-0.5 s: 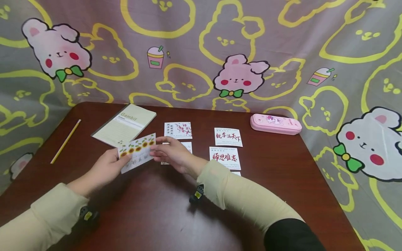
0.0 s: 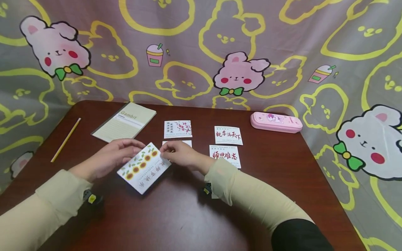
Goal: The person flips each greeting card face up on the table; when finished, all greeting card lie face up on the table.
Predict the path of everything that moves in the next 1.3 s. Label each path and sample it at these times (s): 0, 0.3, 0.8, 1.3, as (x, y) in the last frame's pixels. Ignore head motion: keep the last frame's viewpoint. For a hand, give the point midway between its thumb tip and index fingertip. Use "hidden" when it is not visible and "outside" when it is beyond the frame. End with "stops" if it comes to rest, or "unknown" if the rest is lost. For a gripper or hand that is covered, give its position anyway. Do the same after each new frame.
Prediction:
sunflower greeting card: (144, 168) (151, 178) (153, 151) (170, 174)
left hand: (143, 150) (151, 156) (136, 142) (151, 171)
right hand: (159, 156) (157, 159) (169, 163) (187, 171)

